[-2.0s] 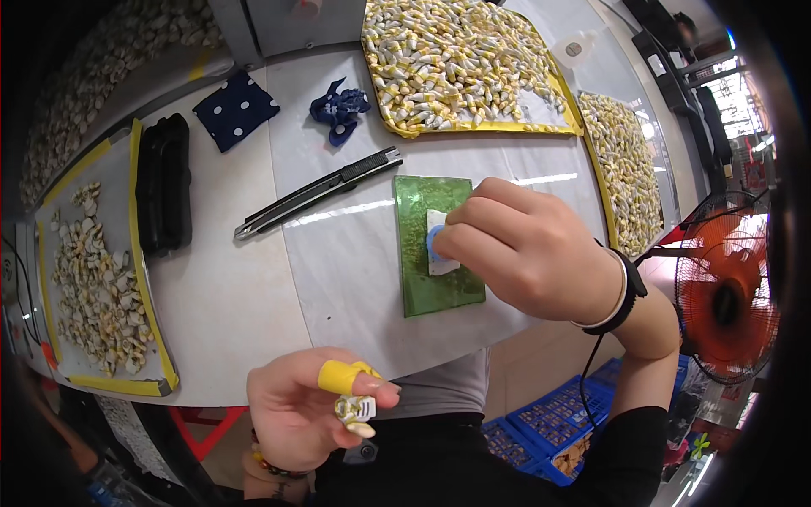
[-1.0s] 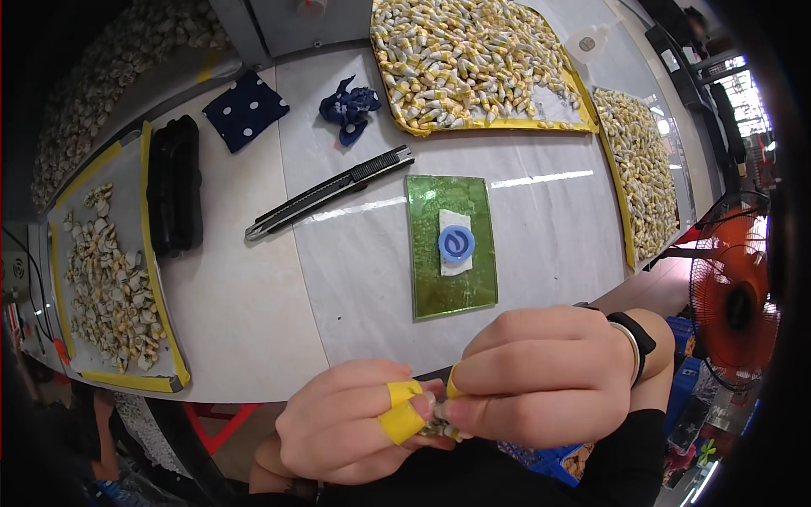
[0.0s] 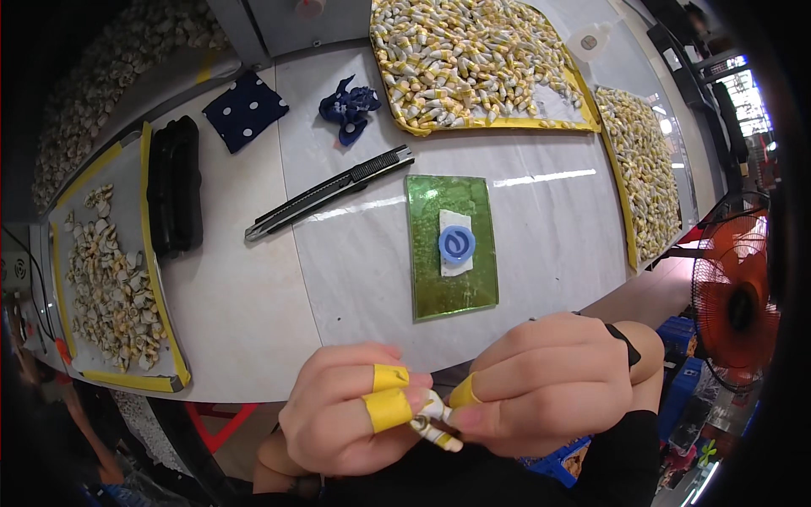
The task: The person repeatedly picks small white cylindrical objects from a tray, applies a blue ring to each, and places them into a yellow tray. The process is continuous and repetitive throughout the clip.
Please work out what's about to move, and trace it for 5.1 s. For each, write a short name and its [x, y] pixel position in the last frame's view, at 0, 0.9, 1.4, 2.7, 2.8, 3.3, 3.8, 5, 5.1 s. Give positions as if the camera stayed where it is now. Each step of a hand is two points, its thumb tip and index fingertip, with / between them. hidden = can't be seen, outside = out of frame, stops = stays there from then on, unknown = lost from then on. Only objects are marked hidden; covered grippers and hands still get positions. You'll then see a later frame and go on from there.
white and gold toy figure torso: [428, 414] [439, 451] hidden hidden hidden hidden hidden hidden hidden
white and gold toy figure torso: hidden hidden hidden [367, 496] [377, 482] [392, 434] [379, 414] [439, 431] [443, 435]
small white and gold toy limb: [447, 413] [456, 469] hidden hidden hidden hidden hidden hidden hidden
left hand: [442, 408]/[420, 386] [428, 467]/[427, 439] [100, 174]/[87, 132] outside/[386, 481] [383, 506]/[399, 467] [356, 464]/[415, 401] [325, 431]/[397, 384] [408, 424]/[457, 412] [415, 426]/[461, 409]
right hand: [458, 414]/[460, 412] [468, 457]/[463, 439] [534, 402]/[535, 383] [543, 95]/[541, 82] [541, 92]/[540, 81] [525, 259]/[489, 243] [501, 257]/[474, 244] [468, 411]/[451, 402] [471, 414]/[459, 407]

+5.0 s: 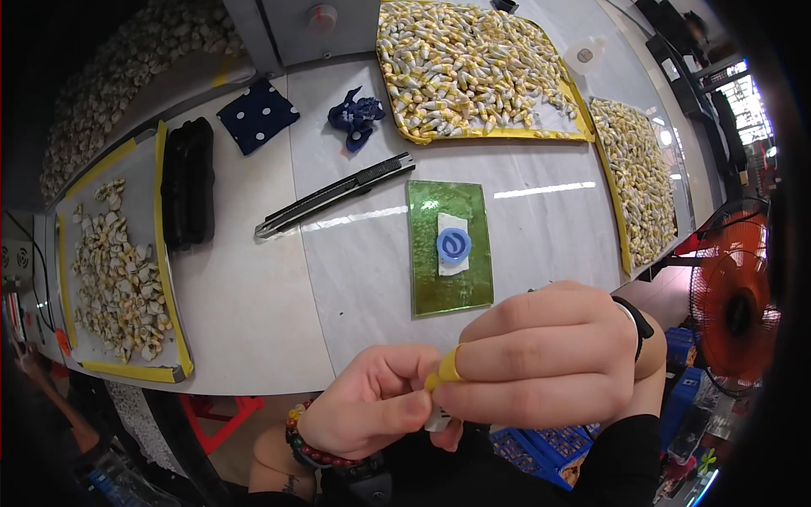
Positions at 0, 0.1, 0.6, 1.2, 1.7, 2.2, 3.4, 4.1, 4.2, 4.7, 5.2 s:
white and gold toy figure torso: [438, 417] [442, 421] [374, 398] [384, 411] [373, 411] [408, 394] [444, 413] [444, 416] [450, 419] hidden hidden
small white and gold toy limb: hidden hidden [371, 408] [387, 421] [375, 418] [410, 403] [468, 429] [439, 420] [446, 420] hidden hidden
small white and gold toy limb: hidden hidden hidden [615, 196] hidden hidden [458, 401] [453, 435] [459, 437] hidden hidden
left hand: [408, 409]/[456, 403] [416, 411]/[459, 400] [350, 408]/[382, 374] [352, 431]/[397, 393] [325, 425]/[391, 392] [382, 420]/[410, 369] [455, 420]/[439, 392] [443, 433]/[448, 399] [449, 434]/[450, 403] [127, 317]/[102, 297] [231, 62]/[229, 29]
right hand: [466, 397]/[450, 386] [469, 400]/[458, 391] [652, 173]/[651, 161] [626, 193]/[621, 183] [480, 252]/[474, 246] [483, 338]/[484, 337] [469, 404]/[472, 394] [459, 434]/[457, 413] [460, 434]/[457, 413] [525, 393]/[526, 352] [547, 376]/[555, 349]

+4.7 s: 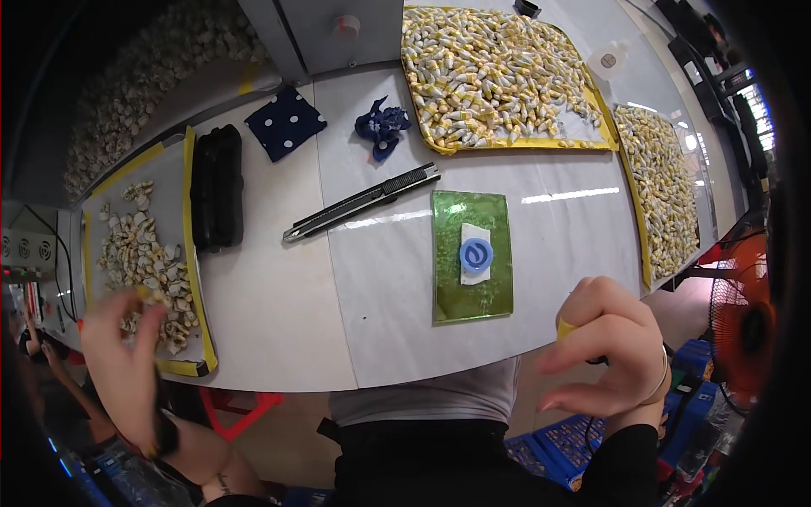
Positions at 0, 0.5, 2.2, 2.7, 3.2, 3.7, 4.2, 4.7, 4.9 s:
white and gold toy figure torso: hidden hidden [404, 406] [435, 404] [451, 421] [421, 414] [411, 416] [417, 437] [404, 430]
small white and gold toy limb: hidden hidden hidden [446, 392] [434, 410] [424, 425] [413, 429] [427, 454] [413, 444]
small white and gold toy limb: hidden hidden hidden hidden hidden hidden [671, 187] [494, 258] [491, 278]
left hand: [152, 315]/[127, 295] [253, 71]/[249, 37] [376, 439]/[410, 380] [386, 393]/[452, 395] [421, 408]/[475, 405] [414, 437]/[419, 389] [402, 444]/[416, 393] [403, 470]/[425, 414] [385, 467]/[413, 410]
right hand: [535, 402]/[537, 363] [558, 386]/[566, 360] [512, 266]/[492, 257] [474, 371]/[458, 369] [473, 398]/[456, 390] [650, 231]/[647, 213] [663, 183]/[662, 178] [524, 257]/[516, 249] [505, 258]/[491, 253]

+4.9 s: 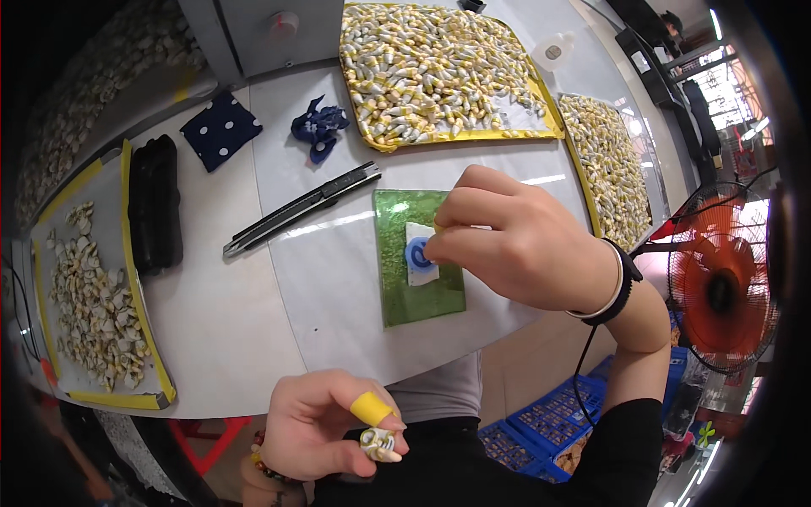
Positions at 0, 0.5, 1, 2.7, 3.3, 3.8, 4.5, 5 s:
white and gold toy figure torso: [376, 442] [399, 425] [422, 426] [425, 425] hidden hidden hidden hidden
white and gold toy figure torso: hidden hidden hidden hidden hidden hidden [115, 437] [254, 466]
small white and gold toy limb: [389, 455] [427, 432] [445, 433] [420, 425] hidden hidden hidden hidden
small white and gold toy limb: [445, 277] [441, 341] [433, 414] [438, 441] hidden hidden hidden hidden
left hand: [366, 483]/[382, 421] [418, 440]/[399, 394] [436, 434]/[418, 401] [428, 438]/[427, 414] [78, 335]/[64, 308] [167, 53]/[172, 27] [108, 481]/[131, 404] [347, 442]/[409, 431]
right hand: [457, 254]/[442, 250] [457, 322]/[453, 316] [446, 410]/[455, 402] [446, 439]/[436, 425] [515, 407]/[512, 381] [547, 378]/[556, 362] [523, 124]/[516, 116] [501, 112]/[490, 96]

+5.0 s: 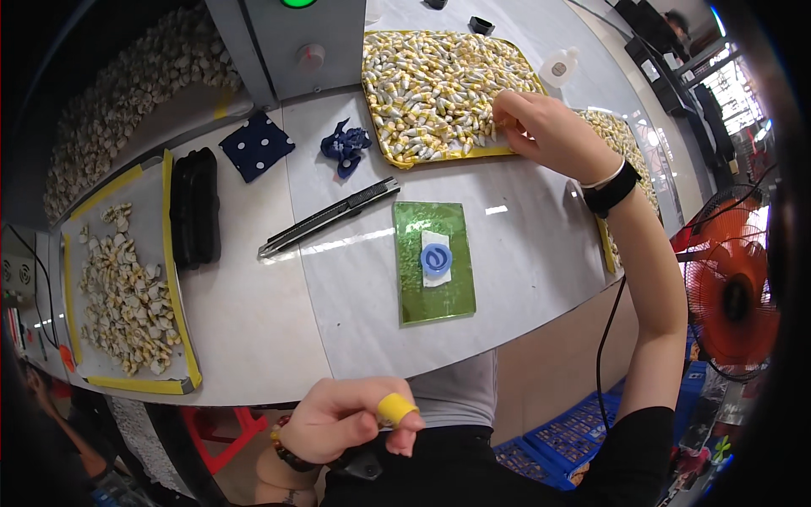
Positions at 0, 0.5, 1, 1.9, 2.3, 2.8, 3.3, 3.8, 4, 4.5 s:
white and gold toy figure torso: [271, 431] [377, 437] [383, 417] [404, 388] [410, 399] [421, 395] [431, 413] [421, 406] [425, 408] [413, 405]
small white and gold toy limb: [495, 129] [474, 240] [457, 277] [407, 372] [419, 388] [433, 406] [445, 422] [437, 419] [441, 420] [432, 418]
left hand: [358, 423]/[417, 420] [352, 465]/[405, 420] [348, 439]/[399, 400] [362, 373]/[423, 386] [381, 378]/[428, 389] [422, 423]/[426, 378] [440, 429]/[427, 391] [429, 435]/[429, 376] [434, 435]/[432, 380] [421, 426]/[418, 381]
right hand: [510, 130]/[500, 116] [490, 243]/[481, 230] [459, 263]/[449, 255] [442, 350]/[420, 355] [436, 362]/[417, 368] [447, 387]/[435, 380] [470, 407]/[459, 410] [642, 173]/[640, 161] [623, 178]/[625, 174] [625, 161]/[626, 156]

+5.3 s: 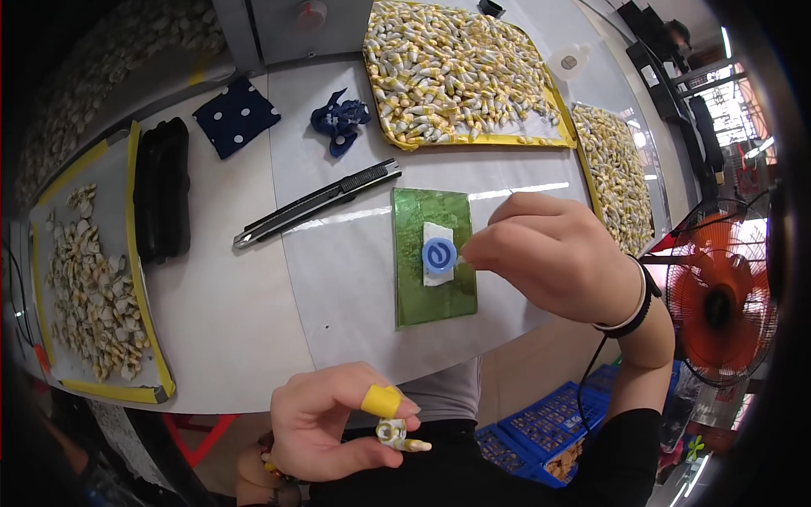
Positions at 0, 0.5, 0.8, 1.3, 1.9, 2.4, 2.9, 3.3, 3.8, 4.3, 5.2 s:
white and gold toy figure torso: [392, 432] [384, 436] [400, 428] [416, 433] [430, 434] [412, 417] [421, 429] [418, 438] hidden hidden hidden
small white and gold toy limb: [416, 445] [410, 451] [430, 438] [443, 442] [450, 445] [418, 439] [414, 430] [423, 439] hidden hidden hidden
small white and gold toy limb: [461, 259] [450, 334] [438, 394] [430, 421] [441, 426] [433, 423] [430, 448] [433, 451] hidden hidden hidden
left hand: [401, 468]/[394, 407] [394, 485]/[383, 408] [415, 449]/[398, 404] [433, 447]/[418, 411] [432, 440]/[420, 418] [437, 430]/[414, 385] [417, 450]/[421, 420] [416, 458]/[406, 432] [70, 158]/[62, 135] [94, 99]/[90, 91] [383, 442]/[422, 412]
right hand: [494, 262]/[483, 255] [473, 266]/[455, 254] [452, 373]/[464, 372] [445, 416]/[455, 409] [457, 428]/[455, 415] [450, 424]/[452, 410] [435, 446]/[429, 430] [448, 443]/[432, 429] [529, 377]/[541, 351] [576, 344]/[586, 333] [526, 117]/[527, 104]

